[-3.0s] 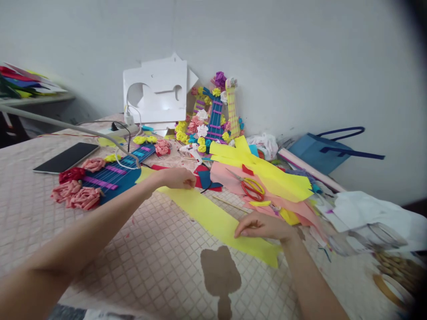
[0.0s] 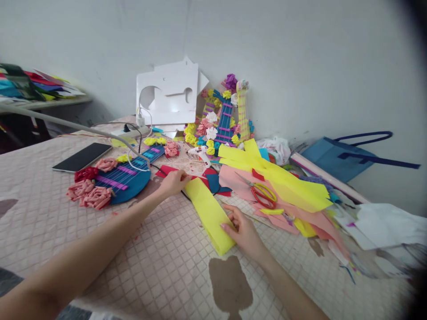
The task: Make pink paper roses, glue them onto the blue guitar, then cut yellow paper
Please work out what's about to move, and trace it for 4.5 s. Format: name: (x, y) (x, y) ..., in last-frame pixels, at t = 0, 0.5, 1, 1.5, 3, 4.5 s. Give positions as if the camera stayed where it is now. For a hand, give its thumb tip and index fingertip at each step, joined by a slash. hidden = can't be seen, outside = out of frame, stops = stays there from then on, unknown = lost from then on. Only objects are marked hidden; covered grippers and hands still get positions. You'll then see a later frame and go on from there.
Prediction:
yellow paper strip: (210, 215) (210, 216) (216, 221) (216, 221) (218, 240) (201, 226)
left hand: (191, 179)/(186, 181) (193, 183)/(188, 181) (199, 184)/(193, 185) (200, 185)/(193, 187) (200, 193)/(188, 199) (173, 205)/(167, 207)
right hand: (223, 224)/(223, 208) (224, 225)/(223, 209) (230, 220)/(228, 206) (221, 225)/(218, 222) (223, 240)/(221, 237) (231, 234)/(233, 226)

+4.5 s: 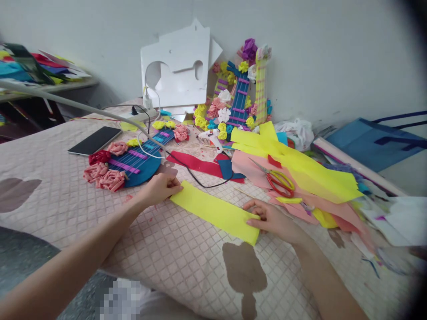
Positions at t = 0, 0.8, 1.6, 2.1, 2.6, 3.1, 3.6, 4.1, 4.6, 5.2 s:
left hand: (185, 189)/(179, 191) (184, 189)/(178, 191) (182, 188)/(177, 189) (182, 188)/(176, 189) (182, 188)/(176, 190) (182, 187)/(176, 190) (171, 183)/(169, 182) (205, 233)/(216, 218) unknown
right hand: (246, 221)/(247, 213) (266, 219)/(257, 206) (258, 273)/(248, 232) (259, 266)/(253, 228) (256, 252)/(254, 219) (248, 275)/(240, 234) (247, 273)/(239, 235) (247, 272)/(238, 235) (250, 261)/(251, 223) (270, 217)/(262, 202)

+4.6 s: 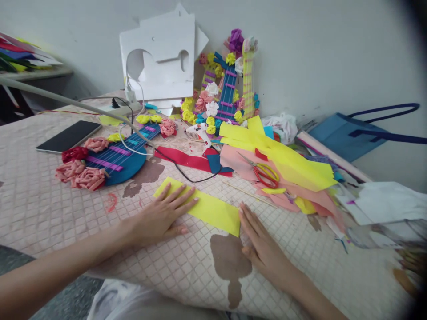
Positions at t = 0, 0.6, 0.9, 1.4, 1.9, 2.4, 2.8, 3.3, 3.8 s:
yellow paper strip: (199, 205) (198, 205) (197, 204) (198, 205) (196, 195) (196, 195) (191, 195) (192, 200) (193, 202)
scissors with red and yellow handles: (262, 173) (262, 173) (262, 173) (262, 173) (262, 173) (261, 172) (269, 168) (256, 185) (250, 190)
right hand: (236, 250)/(237, 214) (254, 208)/(248, 194) (250, 181)/(244, 183) (251, 185)/(245, 188) (233, 196)/(239, 203) (261, 173)/(267, 168) (268, 169)/(273, 165) (244, 184)/(248, 185) (234, 190)/(242, 191)

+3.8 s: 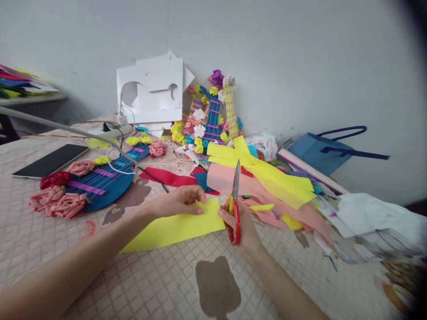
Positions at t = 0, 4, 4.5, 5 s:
yellow paper strip: (176, 227) (165, 212) (164, 213) (165, 217)
scissors with red and yellow handles: (234, 210) hidden hidden (222, 241)
left hand: (206, 213)/(205, 206) (183, 204)/(185, 201) (184, 203)/(185, 200) (185, 213)/(188, 206)

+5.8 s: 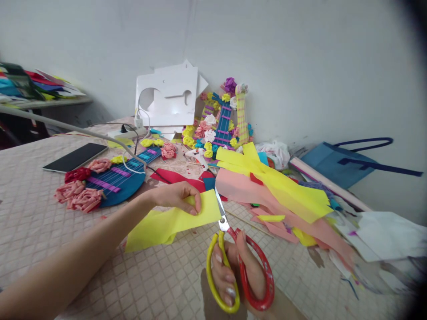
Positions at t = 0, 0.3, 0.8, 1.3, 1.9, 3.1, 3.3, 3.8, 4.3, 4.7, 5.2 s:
yellow paper strip: (174, 221) (173, 222) (176, 225) (179, 230) (211, 220) (220, 205) (219, 212) (217, 213) (221, 225) (215, 227) (214, 224)
scissors with red and yellow handles: (233, 249) (233, 246) (250, 215) (246, 216) (255, 217) stops
left hand: (196, 221)/(198, 213) (195, 221)/(197, 215) (200, 222)/(202, 219) (206, 228)/(207, 224) (194, 224)/(199, 212) (203, 200)/(203, 196) (214, 213)/(210, 214) (219, 217)/(209, 220) (215, 214)/(208, 216) (211, 221)/(209, 216) (208, 218)/(209, 215)
right hand: (240, 230)/(221, 261) (240, 228)/(222, 257) (249, 215)/(254, 213) (242, 213)/(240, 220) (249, 213)/(252, 217) (257, 209)/(258, 216) (235, 219)/(235, 225) (213, 230)/(212, 236) (254, 211)/(249, 203) (234, 213)/(229, 213) (232, 213)/(230, 209)

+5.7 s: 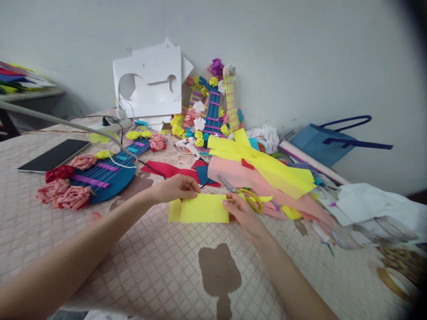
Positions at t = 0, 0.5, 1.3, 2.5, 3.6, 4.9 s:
yellow paper strip: (205, 209) (206, 207) (212, 218) (215, 223) (213, 228) (193, 225)
left hand: (200, 197)/(200, 195) (201, 198)/(201, 189) (209, 204)/(202, 201) (208, 202)/(202, 206) (208, 204)/(201, 208) (188, 203)/(183, 207)
right hand: (222, 201)/(222, 200) (223, 201)/(226, 204) (215, 208)/(219, 212) (215, 205)/(220, 212) (212, 210)/(219, 216) (218, 212)/(216, 216)

